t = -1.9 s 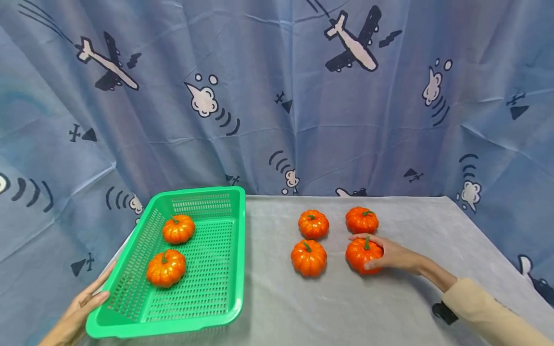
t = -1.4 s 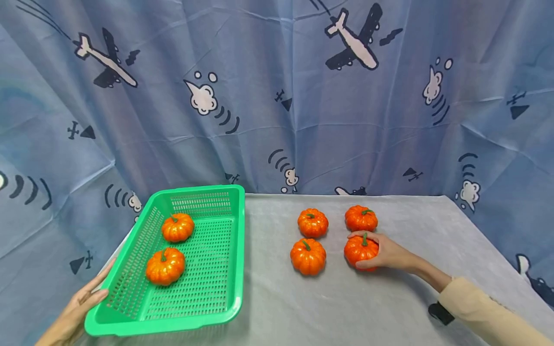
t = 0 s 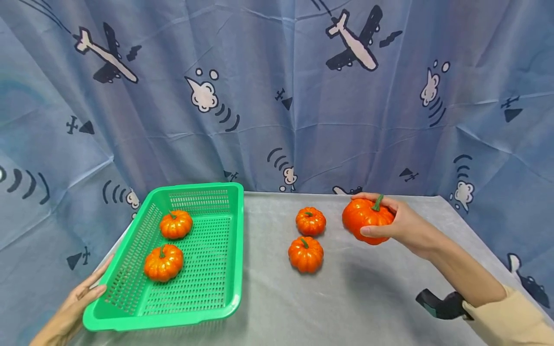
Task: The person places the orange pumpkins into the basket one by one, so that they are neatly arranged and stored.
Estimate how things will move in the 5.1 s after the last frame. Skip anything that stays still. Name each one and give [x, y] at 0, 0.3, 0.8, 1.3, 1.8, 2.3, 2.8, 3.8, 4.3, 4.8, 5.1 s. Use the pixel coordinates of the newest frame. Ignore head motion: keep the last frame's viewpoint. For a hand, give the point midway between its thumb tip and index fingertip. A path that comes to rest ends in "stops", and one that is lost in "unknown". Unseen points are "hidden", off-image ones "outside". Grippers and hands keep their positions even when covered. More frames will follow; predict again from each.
small orange pumpkin: [368, 220] [358, 232] [329, 233] [292, 217] [254, 197] [185, 190] [143, 232] [148, 287] [152, 294] [152, 295] [156, 297]
right hand: [364, 213] [353, 227] [325, 230] [290, 214] [251, 194] [182, 187] [143, 235] [155, 294] [156, 298] [158, 301] [162, 302]

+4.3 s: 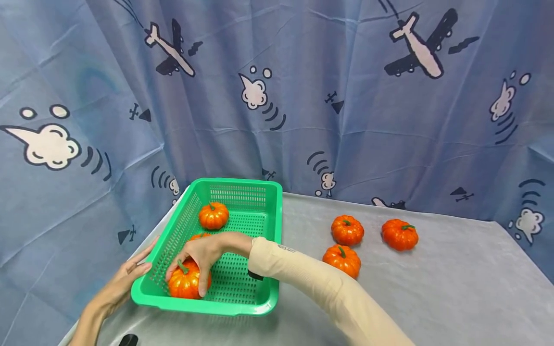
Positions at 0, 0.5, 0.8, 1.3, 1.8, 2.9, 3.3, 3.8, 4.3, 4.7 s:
right hand: [194, 287] [195, 290] [198, 291] [187, 283] [202, 255] [326, 337] [373, 320] [417, 293] [411, 264] [392, 258]

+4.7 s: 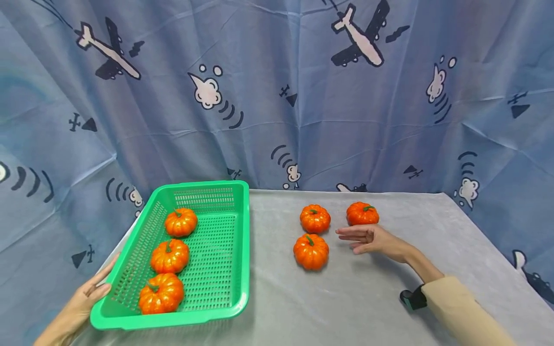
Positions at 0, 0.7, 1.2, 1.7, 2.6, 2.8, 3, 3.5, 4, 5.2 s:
small orange pumpkin: [311, 252] [311, 252] [309, 252] [301, 254] [310, 199] [303, 191] [288, 186] [256, 173] [218, 174] [220, 211]
right hand: [354, 240] [335, 242] [316, 247] [302, 253] [308, 192] [301, 183] [287, 177] [256, 165] [220, 163] [223, 200]

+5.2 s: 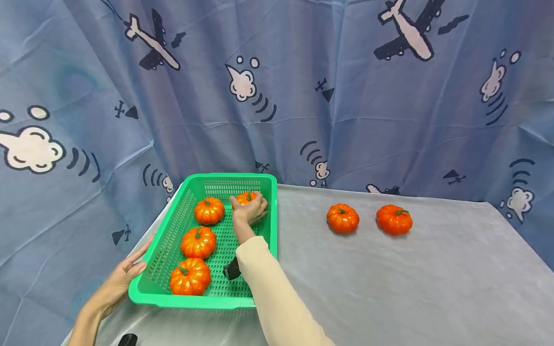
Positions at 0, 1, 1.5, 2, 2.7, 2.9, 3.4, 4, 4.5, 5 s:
right hand: [251, 194] [254, 196] [259, 197] [260, 166] [260, 205] [259, 222] [257, 260] [310, 294] [371, 268] [423, 254]

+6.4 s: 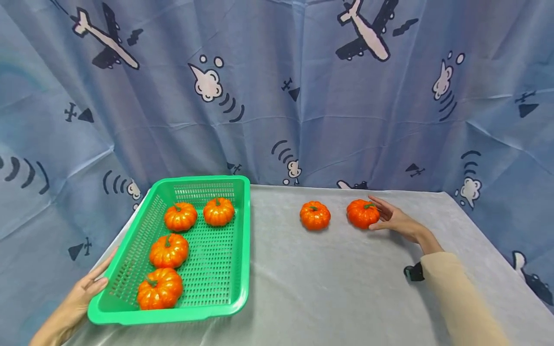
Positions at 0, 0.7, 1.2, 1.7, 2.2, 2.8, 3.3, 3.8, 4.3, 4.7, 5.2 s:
small orange pumpkin: [363, 213] [355, 209] [361, 211] [357, 205] [335, 196] [295, 187] [259, 189] [198, 171] [205, 202] [211, 217] [210, 232]
right hand: [378, 211] [355, 204] [360, 204] [354, 197] [328, 187] [287, 178] [253, 177] [203, 151] [211, 186] [215, 208] [215, 225]

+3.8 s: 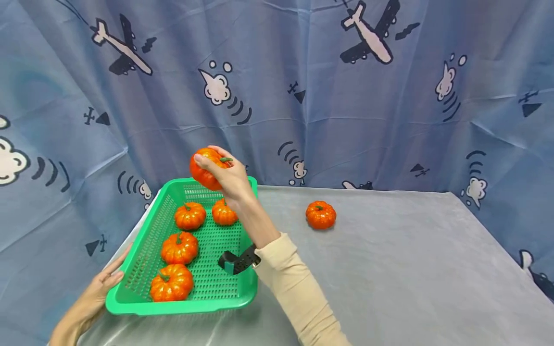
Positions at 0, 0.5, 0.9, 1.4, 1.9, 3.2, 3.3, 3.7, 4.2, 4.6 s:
small orange pumpkin: [212, 168] [216, 199] [220, 214] [219, 229] [223, 238] [233, 235] stops
right hand: [213, 152] [220, 185] [224, 206] [224, 223] [229, 225] [221, 189] [223, 185] [237, 203] [251, 237] [270, 268]

